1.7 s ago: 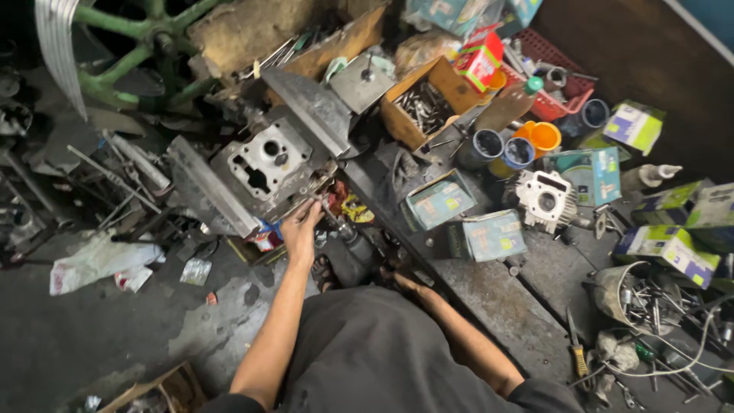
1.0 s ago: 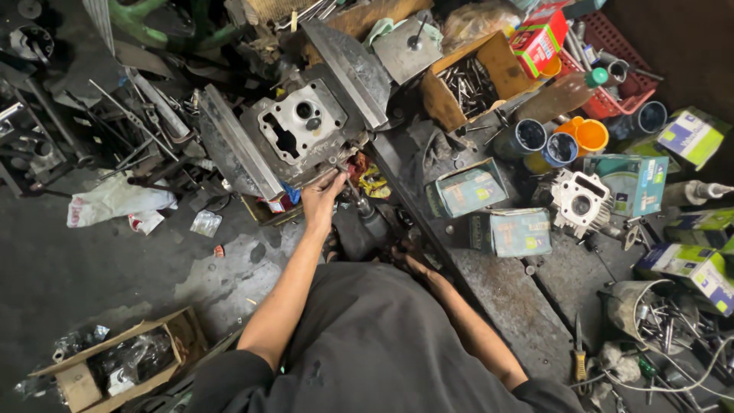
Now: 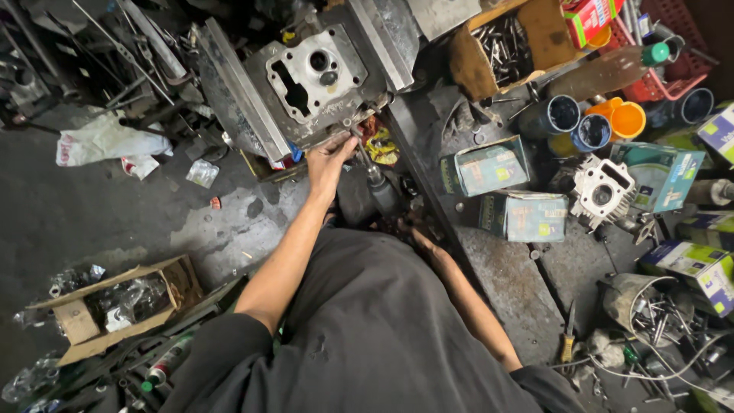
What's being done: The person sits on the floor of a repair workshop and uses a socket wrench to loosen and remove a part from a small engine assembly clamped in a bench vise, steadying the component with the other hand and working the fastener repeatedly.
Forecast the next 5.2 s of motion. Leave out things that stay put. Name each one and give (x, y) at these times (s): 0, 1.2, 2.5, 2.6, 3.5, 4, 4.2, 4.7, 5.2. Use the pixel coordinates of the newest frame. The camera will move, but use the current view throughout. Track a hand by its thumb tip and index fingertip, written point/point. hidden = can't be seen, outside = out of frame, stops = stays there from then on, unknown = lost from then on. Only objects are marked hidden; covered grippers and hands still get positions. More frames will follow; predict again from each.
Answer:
right hand: (393, 217)/(401, 215) (394, 216)/(392, 213) (393, 216)/(390, 210) (393, 216)/(392, 208) (393, 215)/(391, 209) (392, 214)/(393, 211) (392, 212)/(393, 209) (391, 211)/(393, 208) (390, 208)/(388, 205)

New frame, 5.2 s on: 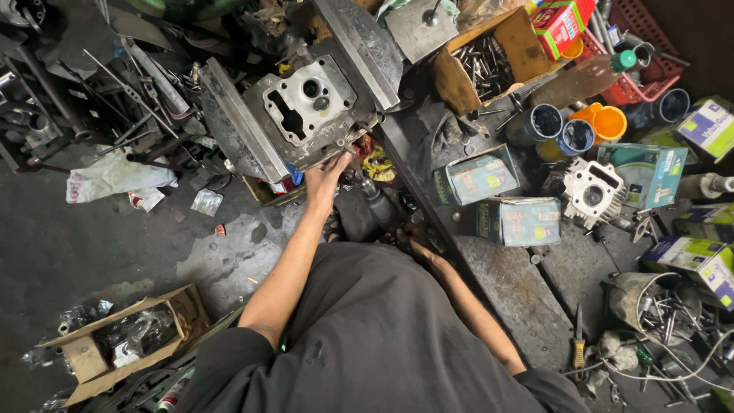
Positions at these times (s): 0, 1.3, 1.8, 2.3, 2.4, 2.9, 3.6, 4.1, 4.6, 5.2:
grey electric drill with long shaft: (380, 204) (380, 205) (380, 205) (379, 205) (379, 205) (380, 203) (380, 204) (380, 205) (376, 207) (384, 219)
left hand: (346, 156)/(339, 145) (348, 158)/(343, 148) (350, 158)/(345, 147) (353, 156)/(350, 145) (352, 157)/(350, 145) (353, 158)/(351, 146) (353, 160)/(351, 148) (354, 161)/(352, 150) (352, 165)/(349, 158) (336, 257)/(329, 251)
right hand: (390, 223)/(388, 220) (390, 225)/(391, 220) (391, 224)/(387, 221) (390, 224)/(389, 222) (389, 222)/(390, 218) (390, 222)/(385, 219) (392, 223)/(388, 220) (391, 224)/(389, 227) (380, 233)/(374, 236) (389, 243)/(387, 241)

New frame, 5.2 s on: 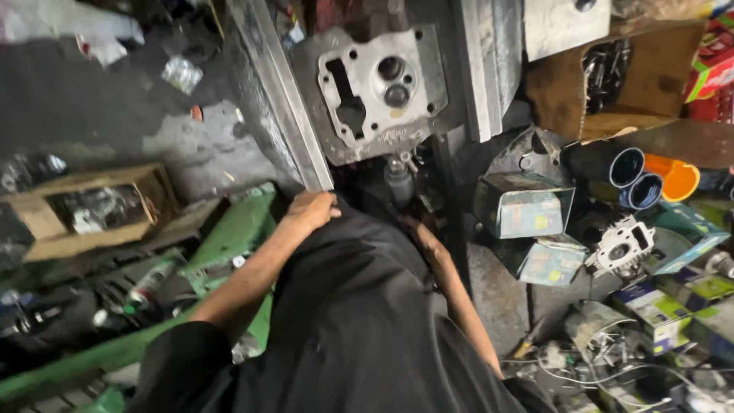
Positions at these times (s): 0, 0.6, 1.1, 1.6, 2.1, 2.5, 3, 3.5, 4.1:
grey electric drill with long shaft: (400, 186) (400, 184) (400, 171) (401, 177) (406, 185) (401, 183) (395, 173) stops
left hand: (339, 213)/(333, 202) (329, 233)/(324, 233) (321, 241)/(318, 234) (388, 170)/(378, 142) (397, 142)/(393, 127) (398, 159)/(397, 141) (412, 179)/(397, 156) (414, 174)/(383, 154) (410, 177)/(395, 145)
right hand: (399, 216)/(395, 208) (398, 215)/(411, 194) (399, 210)/(409, 190) (400, 213)/(404, 204) (400, 211)/(405, 206) (397, 205)/(400, 198) (395, 206)/(394, 200) (388, 207)/(387, 212) (397, 189)/(394, 193)

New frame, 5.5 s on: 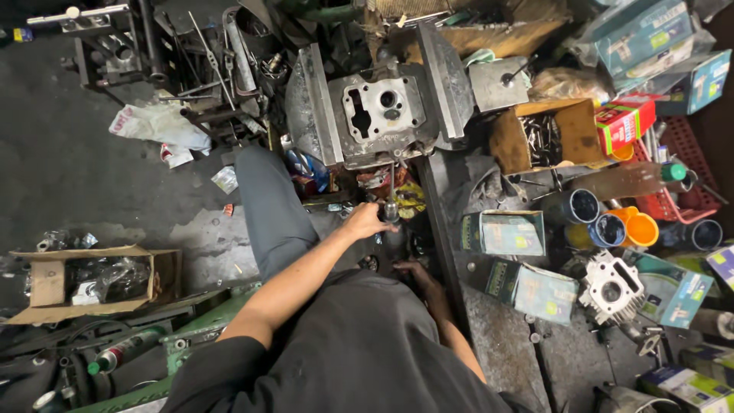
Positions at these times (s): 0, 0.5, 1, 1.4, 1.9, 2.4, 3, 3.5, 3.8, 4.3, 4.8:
left hand: (396, 232)/(390, 213) (398, 232)/(392, 215) (398, 229)/(385, 212) (400, 227)/(389, 209) (400, 225)/(390, 204) (400, 227)/(389, 208) (409, 227)/(398, 211) (404, 227)/(393, 214) (400, 223)/(389, 211) (397, 220)/(386, 210) (399, 217)/(385, 204)
right hand: (409, 286)/(397, 271) (389, 260)/(394, 264) (388, 258)/(395, 262) (389, 257)/(383, 256) (388, 258)/(396, 263) (408, 281)/(396, 267) (395, 273)/(393, 269) (427, 155)/(417, 142) (413, 108)/(388, 97) (426, 113)/(408, 104) (402, 142)/(395, 115)

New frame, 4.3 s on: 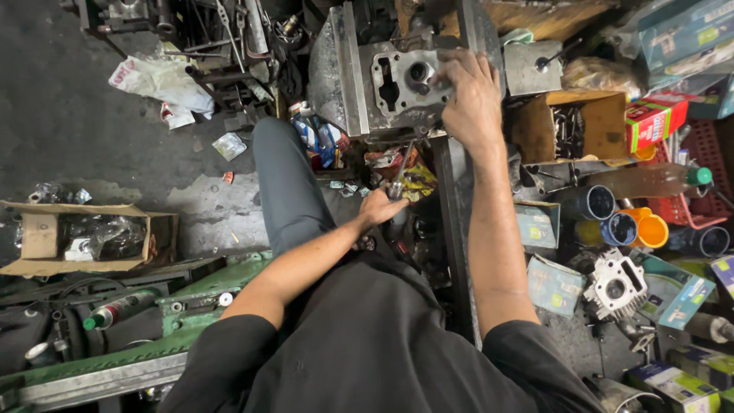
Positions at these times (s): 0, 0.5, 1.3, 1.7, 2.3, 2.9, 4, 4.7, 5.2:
right hand: (457, 91)/(440, 80) (431, 120)/(428, 90) (441, 117)/(427, 79) (454, 102)/(437, 86) (409, 114)/(423, 82) (428, 114)/(445, 84) (387, 241)/(397, 247) (388, 243)/(392, 246) (388, 241)/(391, 245)

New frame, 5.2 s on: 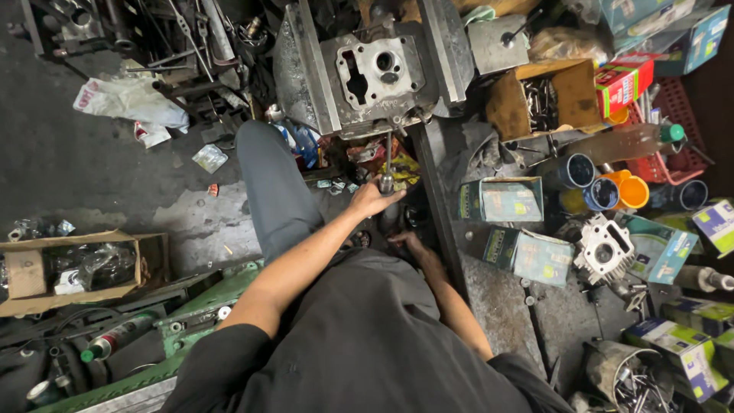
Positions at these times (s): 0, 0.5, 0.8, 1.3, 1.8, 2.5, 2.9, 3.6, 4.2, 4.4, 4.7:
right hand: (378, 234)/(382, 237) (382, 233)/(390, 239) (381, 234)/(384, 236) (384, 233)/(382, 236) (383, 234)/(387, 239) (384, 233)/(389, 237) (384, 233)/(383, 235) (381, 231)/(387, 233) (398, 230)/(387, 234) (407, 238)/(392, 238) (396, 234)/(387, 234)

